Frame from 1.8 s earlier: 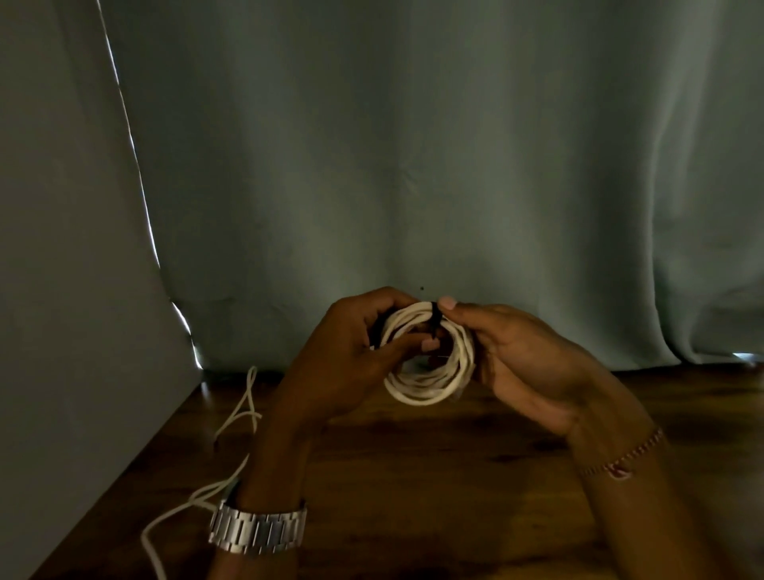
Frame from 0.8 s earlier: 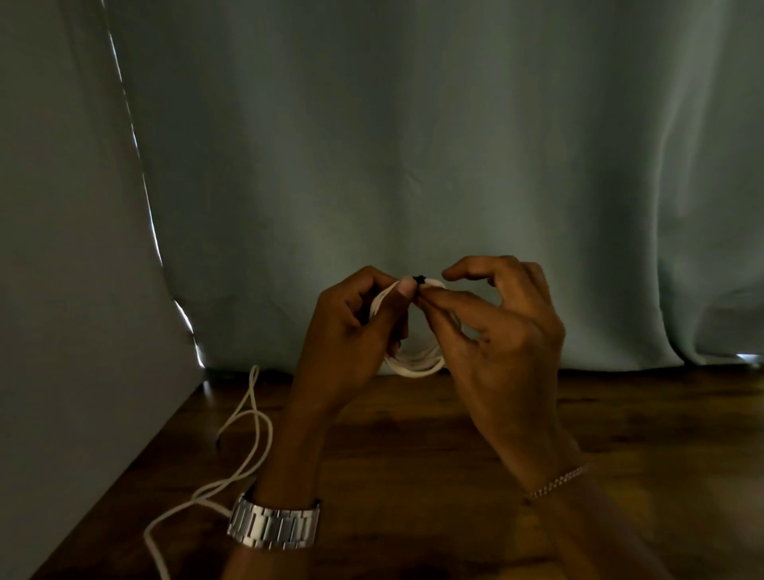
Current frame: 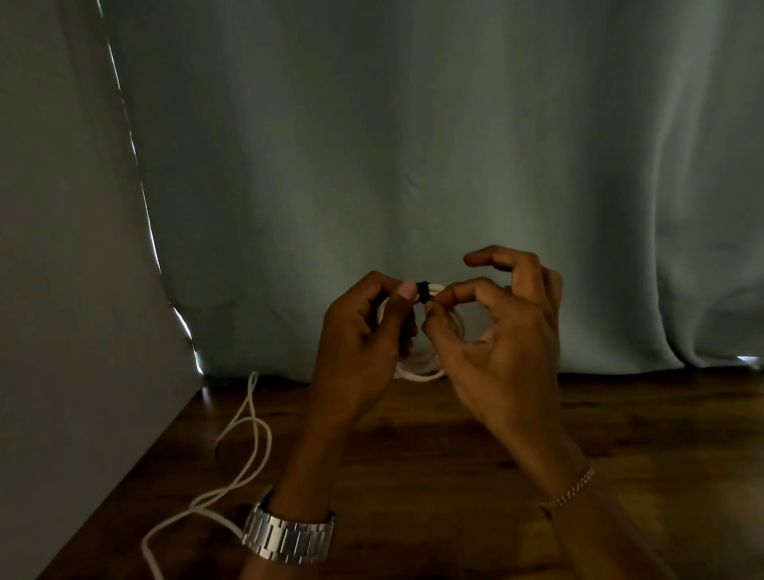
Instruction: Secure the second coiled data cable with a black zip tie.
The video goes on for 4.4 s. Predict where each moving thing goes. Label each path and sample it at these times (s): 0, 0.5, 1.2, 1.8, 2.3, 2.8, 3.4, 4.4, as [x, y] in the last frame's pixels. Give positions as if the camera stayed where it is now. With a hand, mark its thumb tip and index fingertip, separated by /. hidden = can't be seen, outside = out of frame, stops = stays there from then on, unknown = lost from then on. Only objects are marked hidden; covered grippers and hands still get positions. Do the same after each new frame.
coiled white data cable: [423, 332] [423, 332] [418, 347] [428, 365] [431, 352] [434, 356] [429, 342] [399, 288]
black zip tie: [423, 292] [431, 291] [424, 310] [432, 323] [430, 313] [432, 317] [435, 327] [410, 323]
left hand: [406, 281]/[417, 303] [416, 290]/[421, 304] [412, 304]/[417, 318] [418, 324]/[424, 328] [407, 316]/[418, 324] [413, 323]/[417, 320] [420, 323]/[424, 310] [397, 311]/[394, 304]
right hand: [430, 304]/[438, 302] [436, 314]/[447, 315] [417, 324]/[413, 307] [427, 327]/[427, 302] [449, 306]/[434, 321] [457, 316]/[435, 319] [446, 316]/[444, 294] [427, 309]/[427, 289]

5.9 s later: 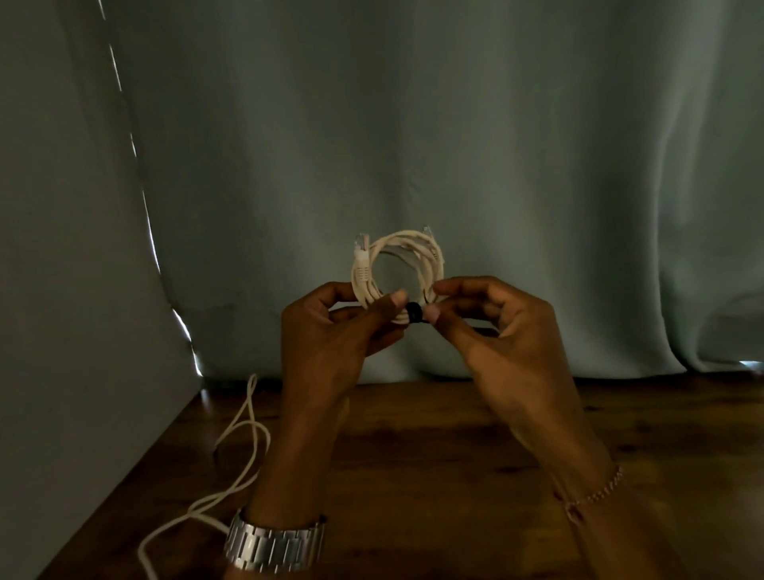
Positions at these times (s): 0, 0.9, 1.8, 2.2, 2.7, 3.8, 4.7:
coiled white data cable: [399, 276] [412, 273] [416, 278] [416, 280] [393, 272] [402, 285] [551, 404]
black zip tie: [414, 312] [428, 310] [427, 315] [431, 316] [417, 307] [423, 320] [550, 444]
left hand: [401, 297]/[383, 291] [420, 305]/[396, 297] [417, 314]/[396, 296] [418, 313]/[396, 299] [405, 294]/[385, 293] [409, 308]/[392, 302] [536, 424]/[530, 399]
right hand: [430, 308]/[432, 289] [428, 319]/[440, 321] [444, 322]/[445, 317] [442, 314]/[451, 314] [440, 308]/[436, 287] [444, 316]/[441, 310] [593, 397]/[562, 389]

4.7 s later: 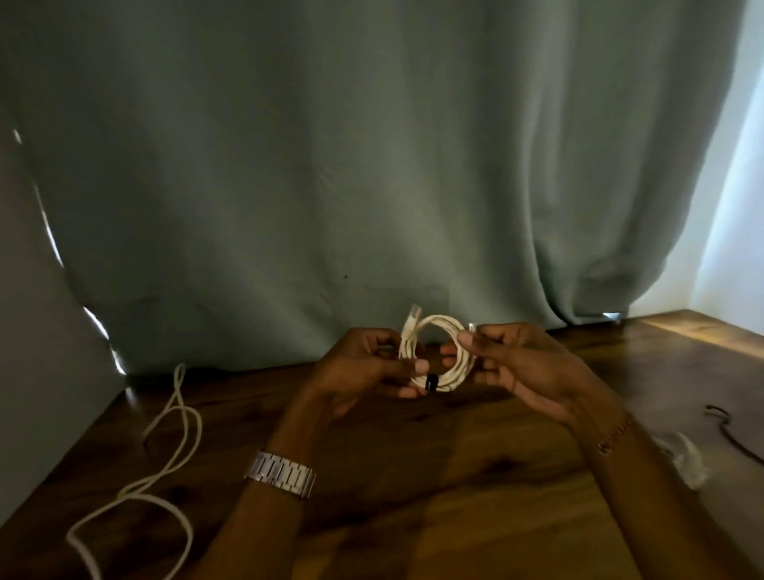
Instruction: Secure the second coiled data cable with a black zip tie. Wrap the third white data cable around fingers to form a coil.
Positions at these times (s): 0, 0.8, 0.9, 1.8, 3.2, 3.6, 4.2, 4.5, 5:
coiled white data cable: [436, 353] [579, 388] [572, 394] [560, 419] stops
black zip tie: [432, 383] [601, 378] [595, 385] [572, 417] stops
white data cable: [153, 476] [153, 476] [153, 476] [153, 476] [178, 428] [252, 353] [248, 385] [252, 379] [263, 373]
left hand: [425, 370]/[424, 353] [553, 390]/[562, 381] [548, 395]/[557, 386] [434, 407]/[437, 382] [205, 365]/[203, 366] [261, 304]/[239, 324] [275, 311]/[243, 322] [259, 310]/[233, 325] [242, 287]/[227, 294]
right hand: [463, 343]/[448, 342] [586, 410]/[575, 386] [581, 415]/[579, 402] [441, 403]/[441, 361] [221, 448]/[211, 434] [321, 368]/[314, 365] [266, 450]/[272, 309] [203, 407]/[238, 321] [357, 324]/[371, 356]

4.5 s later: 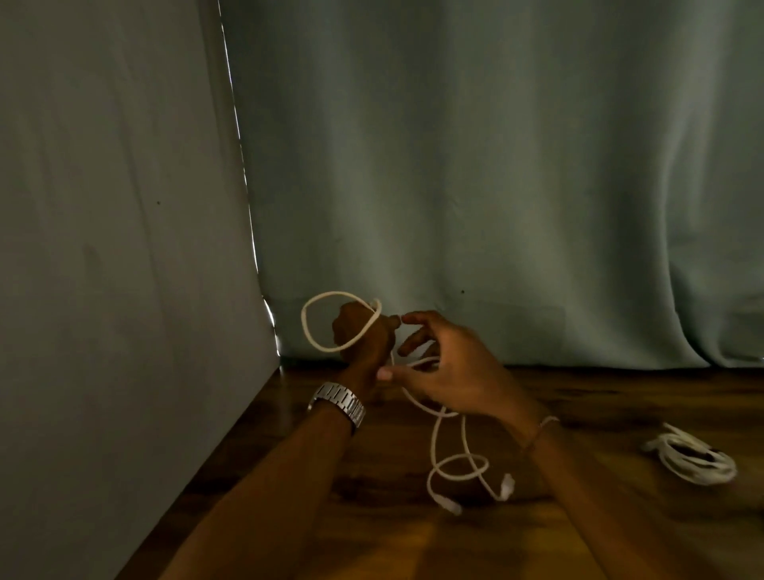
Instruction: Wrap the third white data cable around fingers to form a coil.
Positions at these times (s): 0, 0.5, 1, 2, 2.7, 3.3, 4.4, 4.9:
white data cable: [400, 365] [410, 361] [437, 323] [448, 392] [437, 360] [436, 375] [430, 376] [431, 403]
left hand: [401, 313]/[382, 322] [397, 293]/[390, 297] [367, 244]/[363, 252] [417, 308]/[419, 328] [387, 295]/[382, 293] [376, 297]/[387, 311] [397, 278]/[402, 292] [448, 318]/[451, 340]
right hand: [381, 374]/[396, 317] [477, 334]/[489, 363] [514, 357]/[521, 385] [421, 320]/[416, 299] [474, 321]/[464, 319] [462, 331]/[453, 313] [461, 406]/[440, 400] [447, 259]/[430, 281]

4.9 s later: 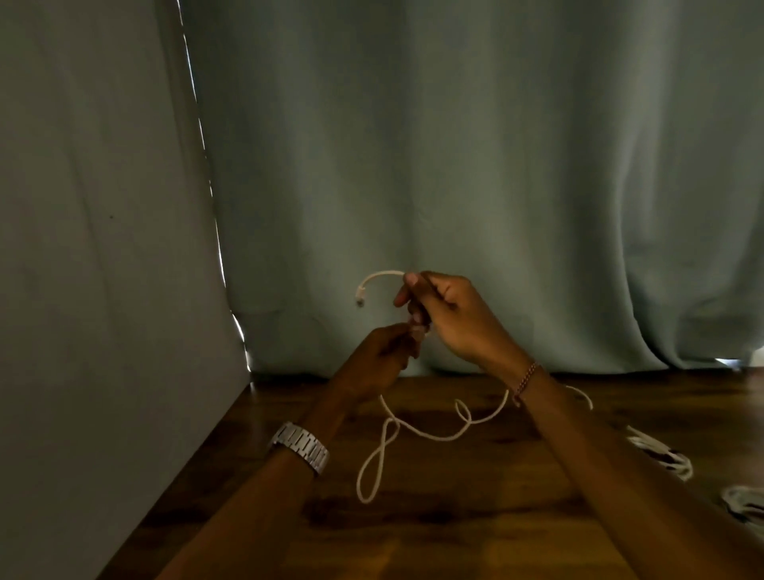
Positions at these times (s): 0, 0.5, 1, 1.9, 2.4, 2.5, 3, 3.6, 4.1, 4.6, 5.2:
white data cable: [400, 419] [391, 424] [389, 408] [411, 333] [370, 336] [362, 333] [347, 337] [364, 367] [367, 361] [369, 343] [364, 344]
left hand: [416, 331]/[419, 354] [365, 261]/[408, 278] [404, 296]/[393, 311] [389, 336]/[418, 368] [351, 308]/[369, 304] [340, 298]/[353, 291] [335, 296]/[358, 292] [388, 328]/[425, 348] [367, 324]/[387, 330] [352, 304]/[365, 289] [358, 302]/[389, 309]
right hand: [411, 274]/[396, 295] [406, 326]/[393, 326] [410, 380]/[405, 373] [416, 323]/[417, 315] [387, 338]/[378, 333] [378, 359]/[375, 355] [381, 380]/[372, 384] [401, 338]/[391, 336] [406, 322]/[401, 325] [377, 382]/[373, 398] [408, 393]/[403, 408]

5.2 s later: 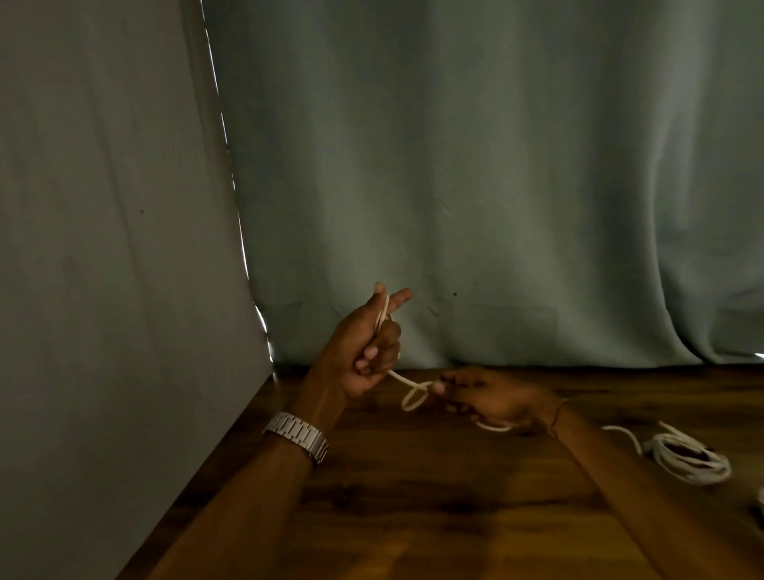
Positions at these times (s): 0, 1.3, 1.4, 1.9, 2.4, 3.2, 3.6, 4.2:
white data cable: [386, 335] [392, 335] [390, 339] [404, 365] [423, 392] [383, 339] [411, 323] [432, 373]
left hand: [380, 293]/[410, 300] [376, 294]/[394, 291] [373, 297]/[392, 291] [414, 317]/[436, 332] [440, 347]/[467, 364] [365, 300]/[388, 302] [396, 276]/[423, 278] [449, 329]/[469, 338]
right hand: [430, 384]/[425, 399] [407, 354]/[390, 376] [400, 380]/[390, 408] [440, 384]/[437, 384] [445, 335]/[445, 336] [418, 445]/[406, 478] [433, 401]/[416, 392] [457, 320]/[454, 324]

